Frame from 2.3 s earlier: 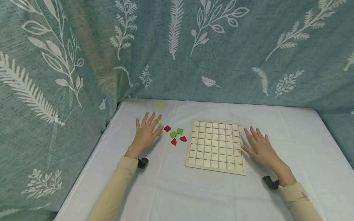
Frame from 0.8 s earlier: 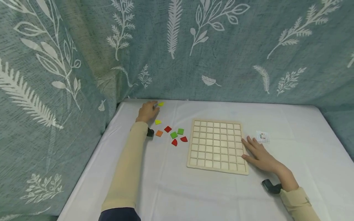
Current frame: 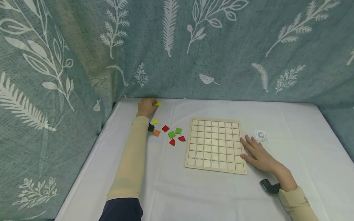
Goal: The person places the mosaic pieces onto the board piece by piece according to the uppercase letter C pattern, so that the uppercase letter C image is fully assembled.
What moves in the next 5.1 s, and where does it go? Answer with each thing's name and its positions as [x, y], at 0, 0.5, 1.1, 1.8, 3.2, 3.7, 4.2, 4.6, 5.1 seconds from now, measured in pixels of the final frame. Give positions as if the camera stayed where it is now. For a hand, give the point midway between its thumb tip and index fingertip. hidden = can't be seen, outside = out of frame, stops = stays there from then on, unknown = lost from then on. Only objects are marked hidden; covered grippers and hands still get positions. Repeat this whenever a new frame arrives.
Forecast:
yellow quarter-circle mosaic piece: [158, 104] [156, 105] [158, 105] [169, 107] [196, 120] [203, 125] [207, 127] stops
left hand: [151, 105] [149, 106] [152, 106] [163, 108] [188, 122] [195, 125] [199, 128] stops

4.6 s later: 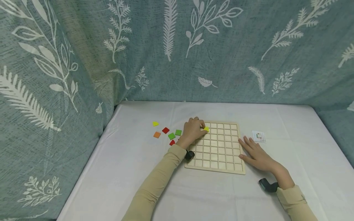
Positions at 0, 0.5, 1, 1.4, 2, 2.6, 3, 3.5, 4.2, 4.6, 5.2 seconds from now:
left hand: [199, 129] [200, 130] [199, 129] [193, 126] [182, 125] [170, 126] [162, 127] [159, 129] [159, 131] [159, 131] [165, 130]

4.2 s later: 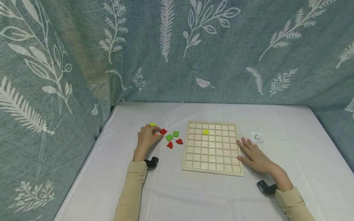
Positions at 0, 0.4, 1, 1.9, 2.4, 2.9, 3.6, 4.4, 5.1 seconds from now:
red square mosaic piece: [163, 131] [163, 131] [169, 131] [186, 132] [196, 133] [205, 134] [211, 132] stops
left hand: [156, 132] [156, 132] [163, 131] [179, 132] [189, 133] [197, 133] [203, 131] [203, 131] [200, 131]

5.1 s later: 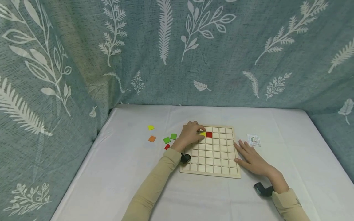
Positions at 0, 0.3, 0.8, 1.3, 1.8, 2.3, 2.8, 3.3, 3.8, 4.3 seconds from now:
left hand: [198, 133] [194, 133] [186, 131] [175, 130] [164, 130] [155, 128] [147, 128] [145, 127] [145, 127] [149, 128]

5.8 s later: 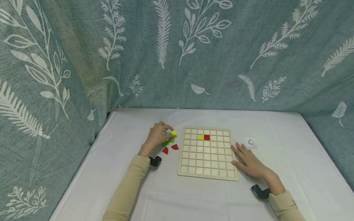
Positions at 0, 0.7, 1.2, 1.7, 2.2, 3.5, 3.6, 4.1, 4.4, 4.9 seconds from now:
yellow quarter-circle mosaic piece: [174, 133] [185, 135] [192, 135] [201, 135] [208, 136] [213, 138] stops
left hand: [168, 132] [178, 135] [185, 134] [193, 134] [201, 136] [205, 137] [205, 137] [203, 136] [198, 136] [188, 133]

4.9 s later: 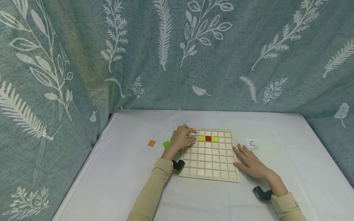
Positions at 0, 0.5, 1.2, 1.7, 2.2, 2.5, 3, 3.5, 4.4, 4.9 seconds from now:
green square mosaic piece: [173, 140] [173, 140] [173, 140] [173, 140] [174, 140] [174, 140] [182, 140] [189, 143] [200, 144] [202, 143]
left hand: [189, 135] [180, 135] [170, 136] [166, 139] [166, 139] [167, 139] [175, 139] [182, 142] [193, 142] [195, 142]

